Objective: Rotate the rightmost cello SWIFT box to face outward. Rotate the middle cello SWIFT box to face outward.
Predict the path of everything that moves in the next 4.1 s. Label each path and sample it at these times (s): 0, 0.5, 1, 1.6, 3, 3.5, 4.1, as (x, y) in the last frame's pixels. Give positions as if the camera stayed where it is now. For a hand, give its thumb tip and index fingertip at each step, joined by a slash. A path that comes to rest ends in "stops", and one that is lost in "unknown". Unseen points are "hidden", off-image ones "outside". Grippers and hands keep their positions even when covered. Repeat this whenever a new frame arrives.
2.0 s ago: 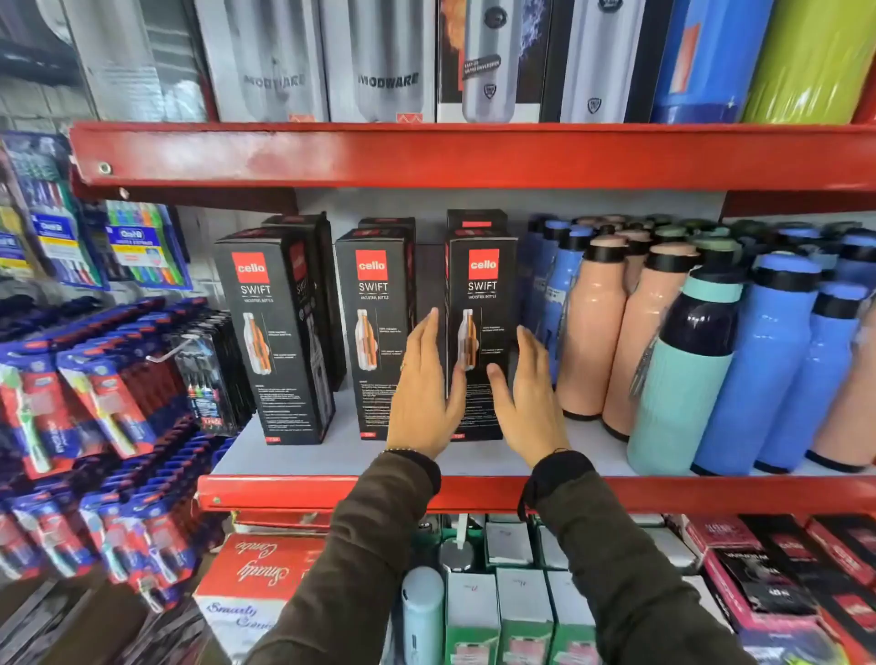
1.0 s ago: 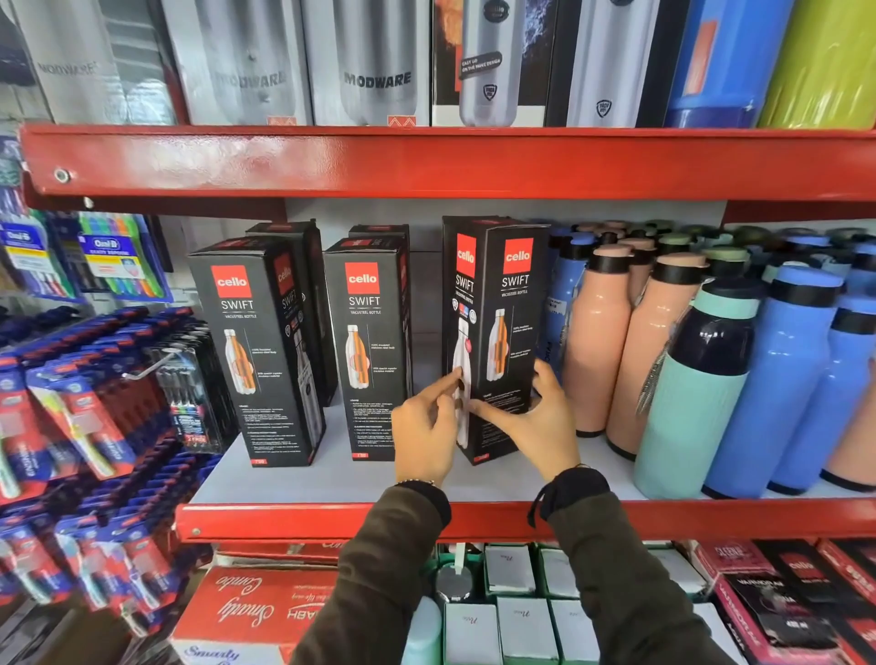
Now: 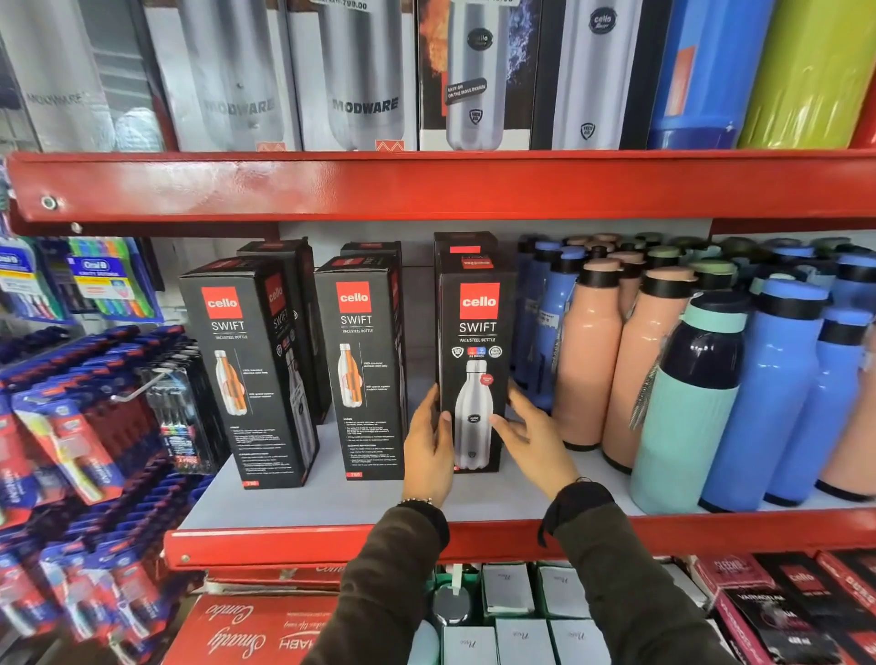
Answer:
left hand: (446, 416)/(438, 385) (444, 412)/(436, 387) (441, 416)/(436, 391) (350, 411)/(343, 384) (326, 408)/(331, 389) (335, 422)/(336, 400) (326, 428)/(322, 401)
right hand: (494, 423)/(498, 382) (492, 418)/(497, 379) (494, 424)/(500, 401) (412, 423)/(418, 390) (365, 420)/(401, 361) (385, 424)/(400, 375) (394, 431)/(397, 410)

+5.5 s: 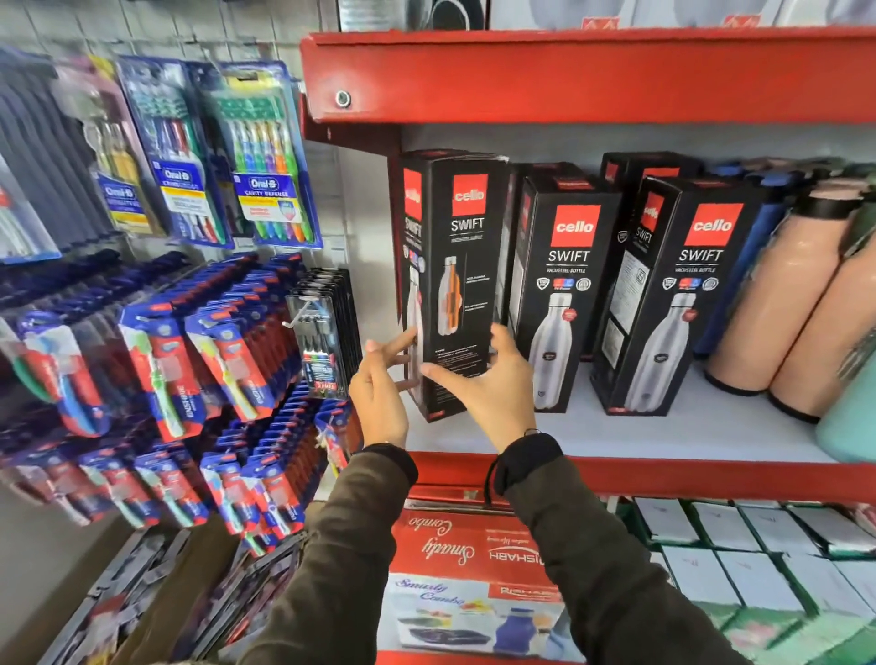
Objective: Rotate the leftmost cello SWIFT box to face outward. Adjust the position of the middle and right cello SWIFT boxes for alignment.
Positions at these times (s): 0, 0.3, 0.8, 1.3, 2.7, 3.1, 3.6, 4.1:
black Cello Swift bottle box: (454, 285) (453, 289) (432, 291) (436, 300) (433, 328) stops
left hand: (368, 344)/(410, 334) (384, 333)/(392, 315) (401, 345)/(406, 322) (406, 358)/(409, 337) (399, 398)/(404, 376) (423, 424)/(406, 398) (529, 355)/(499, 329) (518, 351)/(507, 342)
right hand: (423, 365)/(469, 327) (431, 369)/(464, 333) (453, 363)/(468, 314) (462, 371)/(470, 324) (474, 402)/(472, 379) (542, 395)/(538, 371) (587, 351)/(599, 329) (586, 355)/(585, 337)

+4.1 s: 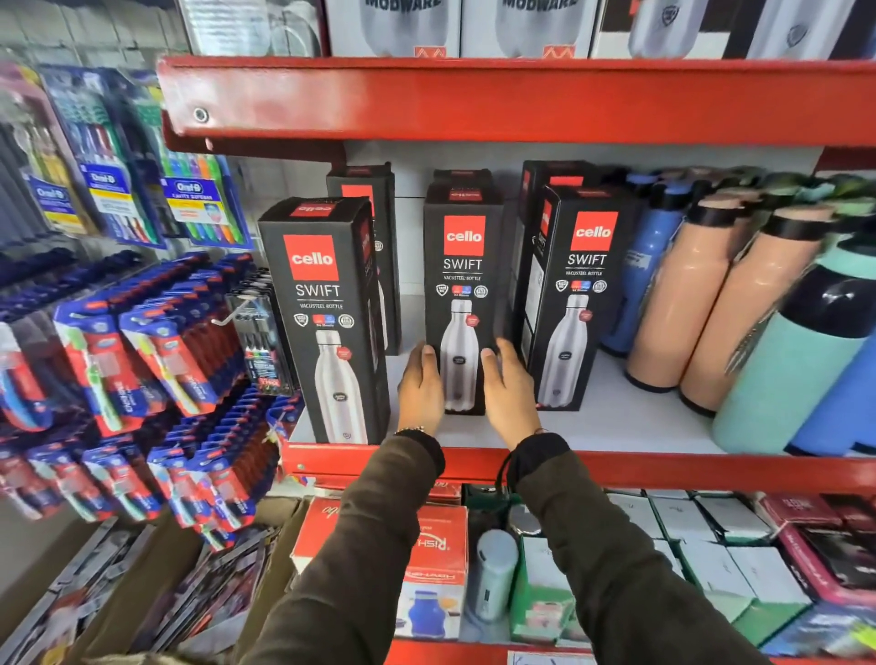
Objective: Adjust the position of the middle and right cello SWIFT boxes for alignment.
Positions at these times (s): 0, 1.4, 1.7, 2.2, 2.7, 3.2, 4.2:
black Cello Swift bottle box: (575, 299) (575, 299) (575, 299) (570, 305) (579, 325) (596, 335) (592, 337)
black Cello Swift bottle box: (461, 302) (459, 329) stops
left hand: (426, 349)/(424, 340) (490, 414)/(481, 379) (563, 378)/(536, 344) (539, 359)/(526, 351) (541, 386)/(529, 374) (555, 404)/(538, 391) (550, 406)/(537, 393)
right hand: (489, 352)/(495, 336) (559, 395)/(557, 373) (596, 369)/(608, 347) (592, 359)/(587, 350) (604, 388)/(597, 376) (622, 405)/(611, 392) (620, 407)/(606, 393)

